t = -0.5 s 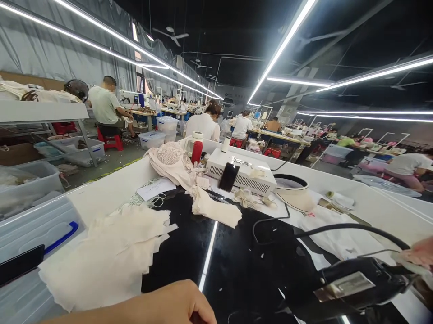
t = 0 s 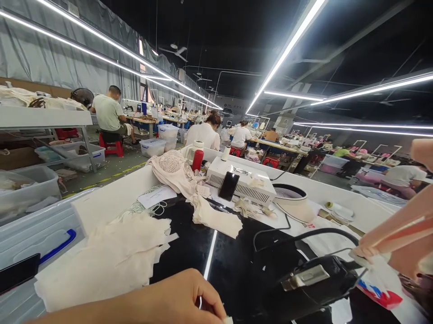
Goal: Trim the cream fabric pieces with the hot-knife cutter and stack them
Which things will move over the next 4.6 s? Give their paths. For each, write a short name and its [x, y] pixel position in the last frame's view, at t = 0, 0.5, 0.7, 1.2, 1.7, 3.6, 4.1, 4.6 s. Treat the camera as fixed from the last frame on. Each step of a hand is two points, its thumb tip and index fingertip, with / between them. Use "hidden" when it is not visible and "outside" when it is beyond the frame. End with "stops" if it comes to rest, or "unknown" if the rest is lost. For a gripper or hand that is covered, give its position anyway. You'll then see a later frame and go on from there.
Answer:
cream fabric piece: [227, 320] [209, 259] [221, 223] [215, 216] stops
cream fabric piece: [105, 261] [105, 261] [105, 261] [105, 261] [105, 261] [105, 261] [134, 308] outside
left hand: outside [205, 229]/[203, 235] [209, 205]/[210, 209] [200, 216]/[205, 217] [214, 212]/[217, 212] [127, 237]/[127, 234] [182, 283]/[187, 259] outside/[212, 287]

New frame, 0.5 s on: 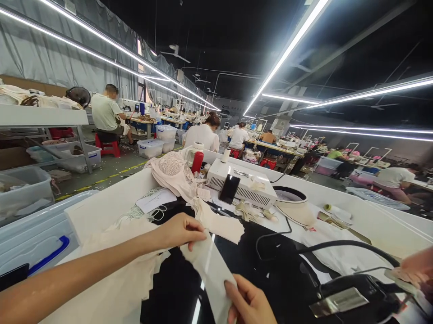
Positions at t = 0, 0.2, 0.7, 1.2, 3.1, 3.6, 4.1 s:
cream fabric piece: [212, 268] [224, 229] [216, 221] [217, 224] stops
cream fabric piece: [112, 288] [112, 288] [112, 288] [112, 288] [112, 288] outside outside
left hand: [207, 236]/[205, 242] [211, 210]/[212, 214] [201, 220]/[206, 222] [215, 217]/[218, 216] [126, 247]/[125, 242] [185, 298]/[189, 268] outside/[217, 300]
right hand: [227, 265]/[220, 271] [237, 236]/[233, 234] [222, 229]/[225, 224] [231, 231]/[222, 219] unknown

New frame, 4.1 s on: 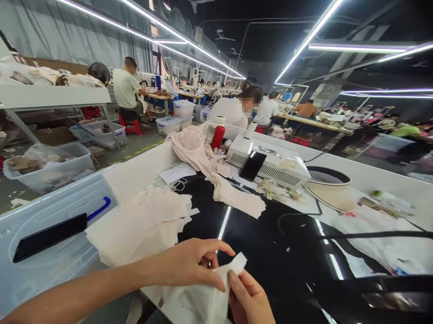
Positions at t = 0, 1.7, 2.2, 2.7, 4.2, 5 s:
black hot-knife cutter: [382, 302] [382, 302] [382, 302] [382, 302] [336, 249] [337, 250]
cream fabric piece: [206, 295] [209, 273] [208, 272] [209, 280] [201, 279] [198, 279]
left hand: [230, 297]/[234, 259] [231, 283]/[236, 284] [231, 286]/[236, 286] [235, 296]/[240, 303] [250, 296]/[256, 300] [243, 297]/[252, 301]

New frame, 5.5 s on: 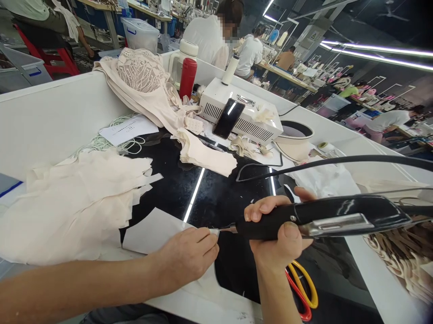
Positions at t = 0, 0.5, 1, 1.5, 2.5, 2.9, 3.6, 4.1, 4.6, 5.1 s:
black hot-knife cutter: [325, 218] [327, 215] [321, 220] [321, 221] [324, 221] [324, 221] [316, 224] [352, 249] [355, 279] [341, 276]
cream fabric piece: [167, 238] [167, 236] [167, 235] [167, 236] [166, 236] [166, 236] [167, 237] [172, 222] [170, 219] [169, 217]
left hand: [208, 247]/[214, 249] [207, 248]/[214, 249] [205, 245]/[213, 245] [205, 247]/[214, 245] [208, 248]/[215, 244] [207, 249]/[214, 244] [206, 248]/[213, 244] [182, 212]/[200, 210] [209, 244]/[214, 246] [210, 246]/[214, 248]
right hand: [284, 217]/[299, 192] [287, 218]/[299, 191] [282, 224]/[293, 195] [280, 224]/[290, 195] [280, 222]/[293, 196] [277, 220]/[290, 196] [267, 219]/[282, 199] [281, 236]/[323, 212] [300, 272]/[326, 240] [287, 269]/[316, 241]

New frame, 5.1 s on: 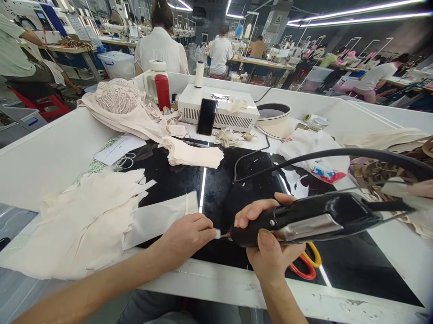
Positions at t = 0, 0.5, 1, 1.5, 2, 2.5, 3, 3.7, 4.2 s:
black hot-knife cutter: [301, 221] [305, 221] [298, 216] [299, 214] [300, 221] [285, 206] [275, 202] [287, 215] [283, 214]
left hand: [212, 234]/[216, 236] [210, 235]/[215, 238] [210, 238]/[216, 241] [205, 242]/[211, 246] [205, 242]/[212, 243] [204, 243]/[212, 243] [206, 243]/[213, 244] [203, 243]/[207, 248] [204, 243]/[206, 249]
right hand: [257, 225]/[278, 198] [258, 226]/[278, 199] [255, 217]/[277, 195] [254, 214]/[274, 195] [254, 220]/[273, 199] [245, 211]/[262, 190] [237, 205]/[254, 186] [247, 217]/[266, 194] [241, 217]/[259, 195]

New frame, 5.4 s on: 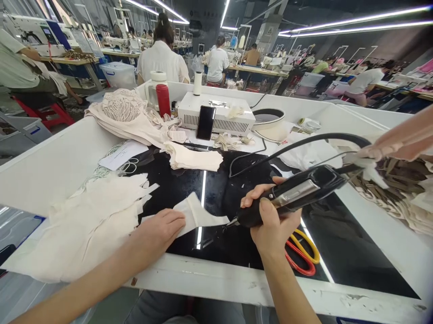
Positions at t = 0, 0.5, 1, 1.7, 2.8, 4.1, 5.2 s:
black hot-knife cutter: [291, 194] [280, 193] [265, 184] [250, 183] [259, 182] [254, 197] [269, 199]
cream fabric piece: [186, 218] [184, 249] [183, 244] [182, 245] [181, 244] [180, 247] [189, 231]
left hand: [181, 224]/[187, 225] [204, 223]/[208, 217] [202, 231]/[211, 215] [202, 234]/[217, 212] [200, 233]/[201, 219] [198, 235]/[212, 217] [187, 221]/[199, 222]
right hand: [258, 196]/[274, 182] [248, 193]/[266, 181] [236, 186]/[253, 174] [222, 188]/[237, 177] [231, 184]/[246, 175] [222, 201]/[236, 188] [231, 205]/[250, 187]

